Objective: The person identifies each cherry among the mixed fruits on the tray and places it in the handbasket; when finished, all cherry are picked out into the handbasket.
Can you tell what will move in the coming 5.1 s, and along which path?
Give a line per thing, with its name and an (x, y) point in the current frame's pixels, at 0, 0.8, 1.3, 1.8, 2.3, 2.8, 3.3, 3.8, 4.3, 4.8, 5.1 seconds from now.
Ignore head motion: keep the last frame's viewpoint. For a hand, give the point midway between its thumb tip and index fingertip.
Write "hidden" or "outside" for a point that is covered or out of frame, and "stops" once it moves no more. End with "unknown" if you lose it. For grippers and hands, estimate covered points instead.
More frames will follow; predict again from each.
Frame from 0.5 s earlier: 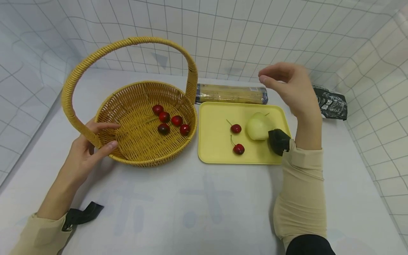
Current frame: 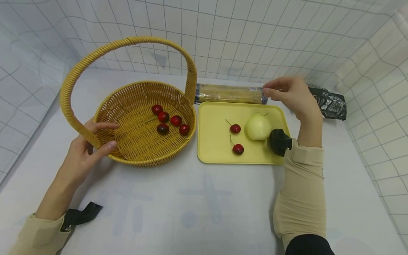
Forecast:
red cherry: hidden hidden hidden hidden hidden (251, 107) (226, 112) (206, 122) (190, 125) (176, 126) (178, 123)
right hand: (257, 90) (251, 111) (251, 113) (252, 115) (252, 110) (241, 105) (215, 110) (195, 122) (178, 127) (164, 126) (165, 122)

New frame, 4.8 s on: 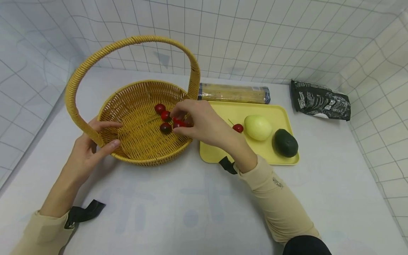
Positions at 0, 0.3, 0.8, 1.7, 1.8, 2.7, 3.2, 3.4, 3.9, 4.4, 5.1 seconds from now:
pale green pear: (258, 127) (258, 127) (258, 127) (258, 127) (259, 127) (270, 125) (274, 123) stops
right hand: (167, 126) (168, 121) (169, 121) (196, 110) (202, 110) (220, 114) (228, 112) (231, 113) (228, 122) (227, 128) (227, 123)

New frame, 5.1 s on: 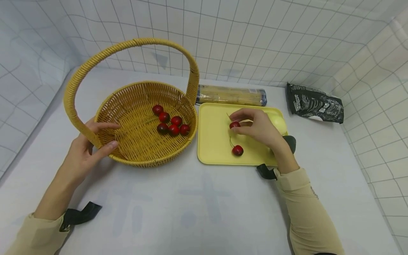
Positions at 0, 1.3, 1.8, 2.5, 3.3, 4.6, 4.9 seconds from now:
red cherry: (235, 127) (213, 120) (185, 115) (145, 117) (149, 134) stops
right hand: (225, 125) (203, 120) (175, 116) (135, 118) (138, 116) (183, 110) (203, 110)

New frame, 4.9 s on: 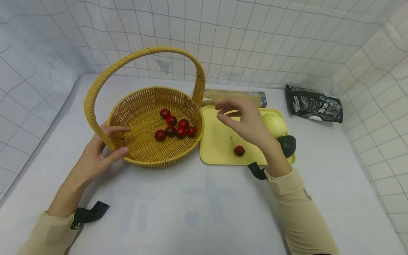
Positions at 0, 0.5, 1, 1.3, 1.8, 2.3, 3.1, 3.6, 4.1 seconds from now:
red cherry: (239, 151) (239, 151) (239, 151) (239, 151) (238, 150) (234, 147) (231, 144) (229, 140) (220, 135)
right hand: (210, 112) (227, 129) (234, 141) (234, 144) (233, 149) (229, 148) (226, 145) (223, 141) (214, 136)

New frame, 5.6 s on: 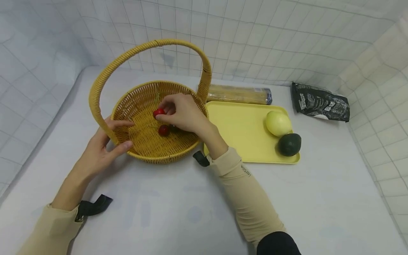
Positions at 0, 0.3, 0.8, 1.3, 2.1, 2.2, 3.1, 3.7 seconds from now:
left hand: (126, 134) (126, 133) (126, 133) (126, 132) (124, 131) (124, 130) (119, 133) (119, 126)
right hand: (152, 115) (155, 114) (157, 113) (172, 114) (217, 103) (224, 105) (278, 106) (296, 130)

